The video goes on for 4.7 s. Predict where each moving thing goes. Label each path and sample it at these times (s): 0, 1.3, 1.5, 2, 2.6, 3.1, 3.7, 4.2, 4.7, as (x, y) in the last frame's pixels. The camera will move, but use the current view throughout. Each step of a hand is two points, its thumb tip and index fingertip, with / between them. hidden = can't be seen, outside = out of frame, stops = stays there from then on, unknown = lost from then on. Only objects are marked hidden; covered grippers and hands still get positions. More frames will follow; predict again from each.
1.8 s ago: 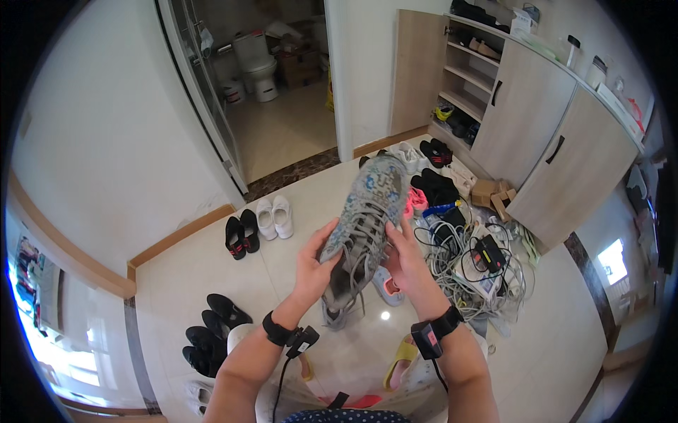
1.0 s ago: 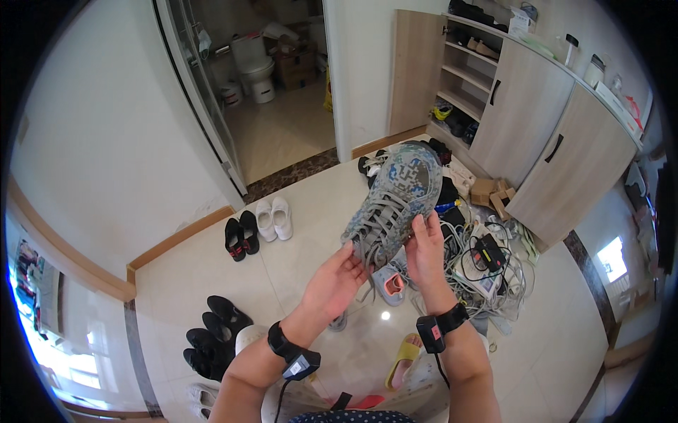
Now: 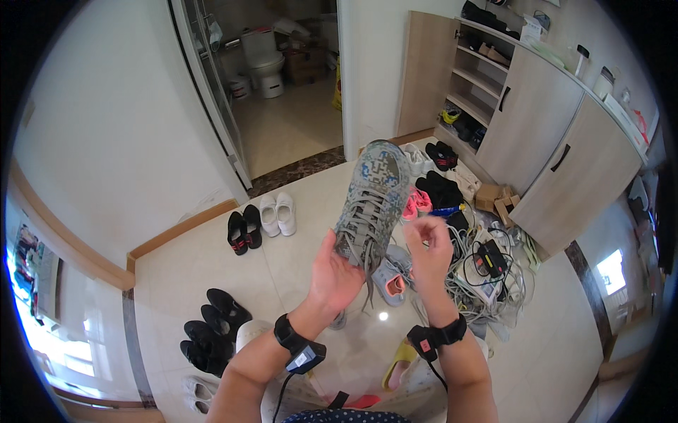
gray camouflage sneaker: (370, 211) (363, 209) (358, 210) (358, 232) (371, 266) (366, 260) (357, 251) (359, 257) (369, 256)
left hand: (334, 230)/(363, 220) (339, 230)/(366, 225) (337, 223)/(358, 214) (366, 248)/(372, 239) (367, 257)/(366, 241) (362, 259)/(369, 253) (350, 248)/(347, 244) (349, 243)/(352, 235) (361, 251)/(366, 244)
right hand: (400, 231)/(410, 222) (358, 263)/(363, 263) (370, 254)/(381, 251) (380, 251)/(382, 252) (391, 233)/(386, 234) (381, 242)/(374, 240) (365, 256)/(364, 240) (364, 254)/(362, 238) (379, 240)/(382, 239)

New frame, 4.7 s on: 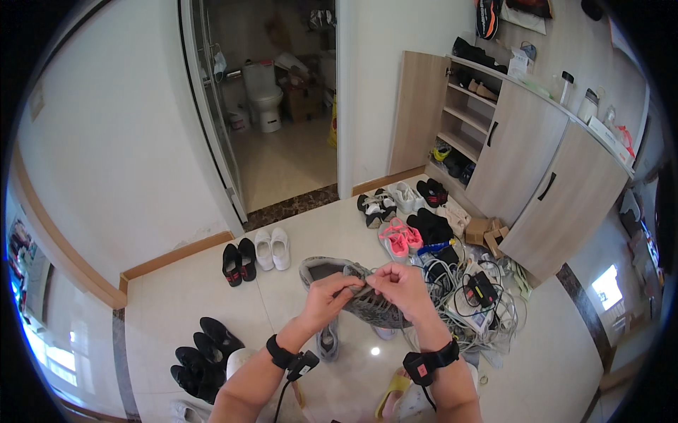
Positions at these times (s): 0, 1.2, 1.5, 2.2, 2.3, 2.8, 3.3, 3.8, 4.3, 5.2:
gray camouflage sneaker: (360, 294) (348, 303) (348, 303) (351, 303) (351, 303) (350, 299) (350, 300) (351, 292) (350, 288) (355, 274)
left hand: (352, 289)/(357, 283) (343, 289)/(345, 283) (346, 289)/(344, 285) (353, 291)/(353, 288) (351, 288)/(350, 290) (345, 281)/(350, 285) (352, 289)/(355, 294) (344, 278)/(350, 284) (349, 284)/(351, 288) (344, 279)/(347, 279)
right hand: (370, 280)/(372, 278) (355, 298)/(355, 285) (358, 296)/(356, 288) (363, 293)/(366, 288) stops

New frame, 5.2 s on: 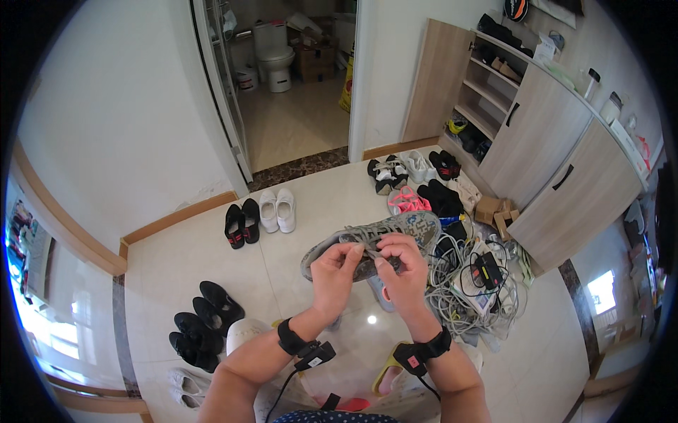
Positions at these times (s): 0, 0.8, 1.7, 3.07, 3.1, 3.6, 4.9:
gray camouflage sneaker: (371, 242) (364, 233) (356, 233) (378, 231) (378, 231) (374, 237) (335, 220)
left hand: (358, 246)/(360, 247) (360, 257)/(355, 239) (349, 252)/(352, 245) (351, 260)/(350, 238) (354, 262)/(353, 241) (363, 273)/(365, 266) (305, 225)/(305, 201)
right hand: (376, 263)/(383, 256) (365, 270)/(368, 261) (365, 283)/(394, 247) (379, 278)/(398, 253) (374, 282)/(395, 254) (370, 284)/(377, 271) (388, 245)/(393, 233)

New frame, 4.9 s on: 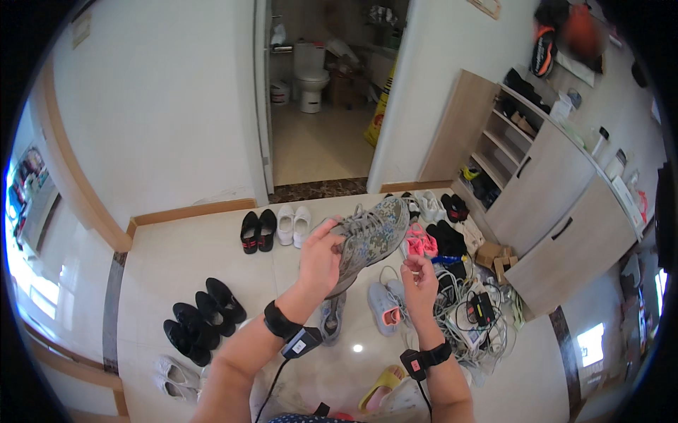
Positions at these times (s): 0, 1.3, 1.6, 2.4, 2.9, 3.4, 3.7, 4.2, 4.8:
gray camouflage sneaker: (364, 239) (267, 289) stops
gray camouflage sneaker: (332, 315) (332, 315) (332, 315) (344, 302) (373, 288) (352, 350) stops
left hand: (340, 238)/(342, 218) (257, 292)/(263, 292) (261, 269)/(267, 267) (316, 239)/(326, 241) (374, 259)/(380, 261) (373, 298)/(378, 301) (368, 296)/(373, 299) (363, 303)/(368, 306) (351, 304)/(355, 306)
right hand: (405, 267)/(410, 258) (296, 294)/(296, 295) (327, 296)/(328, 297) (356, 314)/(358, 312) (387, 306)/(388, 298) (353, 361)/(355, 362) (383, 332)/(388, 336) (413, 310)/(419, 309) (429, 309)/(441, 311)

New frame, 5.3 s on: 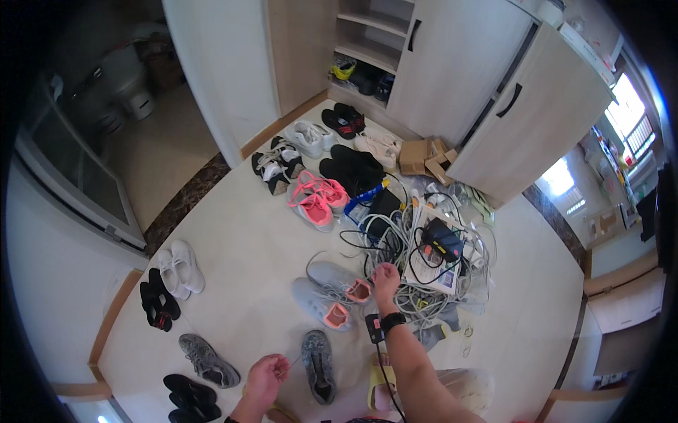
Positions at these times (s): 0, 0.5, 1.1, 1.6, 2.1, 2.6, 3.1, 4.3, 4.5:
gray shoelace: (374, 272) (279, 300) (249, 359) (266, 374) (290, 366) (306, 396) (273, 392) (280, 395) (277, 379)
left hand: (273, 359)/(279, 357) (275, 340)/(296, 339) (206, 352)/(223, 353) (261, 379)/(257, 371) (299, 392)/(294, 386) (289, 392)/(286, 379) (248, 384)/(261, 368) (251, 387)/(267, 378) (250, 382)/(261, 369)
right hand: (379, 264)/(379, 265) (300, 312)/(301, 305) (290, 351)/(291, 336) (299, 336)/(288, 350) (285, 349)/(268, 344) (295, 371)/(279, 369) (273, 381)/(268, 372) (271, 383)/(260, 375) (277, 375)/(270, 369)

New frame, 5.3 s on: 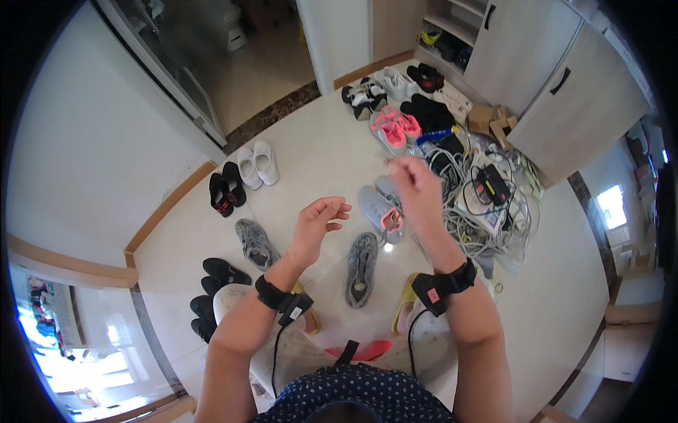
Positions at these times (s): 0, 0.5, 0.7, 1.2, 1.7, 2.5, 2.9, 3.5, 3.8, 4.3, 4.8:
gray camouflage sneaker: (361, 270) (361, 270) (361, 269) (368, 246) (371, 207) (361, 174) (352, 174) (341, 193) (335, 196) (324, 212) (321, 219)
gray shoelace: (391, 166) (419, 164) (414, 169) (399, 182) (400, 171) (413, 171) (406, 172) (393, 191) (386, 196) (374, 203) (366, 203)
left hand: (336, 205)/(344, 202) (357, 263)/(355, 263) (353, 275)/(345, 268) (350, 244)/(346, 243) (330, 213)/(335, 198) (320, 193)/(332, 193) (311, 187)/(327, 187) (334, 209)/(328, 182) (320, 201)/(323, 185) (319, 214)/(325, 199) (320, 222)/(328, 206)
right hand: (394, 167)/(390, 165) (418, 166)/(417, 161) (419, 174)/(416, 173) (404, 186)/(404, 186) (395, 174)/(392, 166) (412, 159)/(410, 153) (406, 163)/(404, 154) (392, 175)/(388, 167) (387, 178)/(386, 166) (368, 191)/(364, 184) (363, 194)/(362, 188)

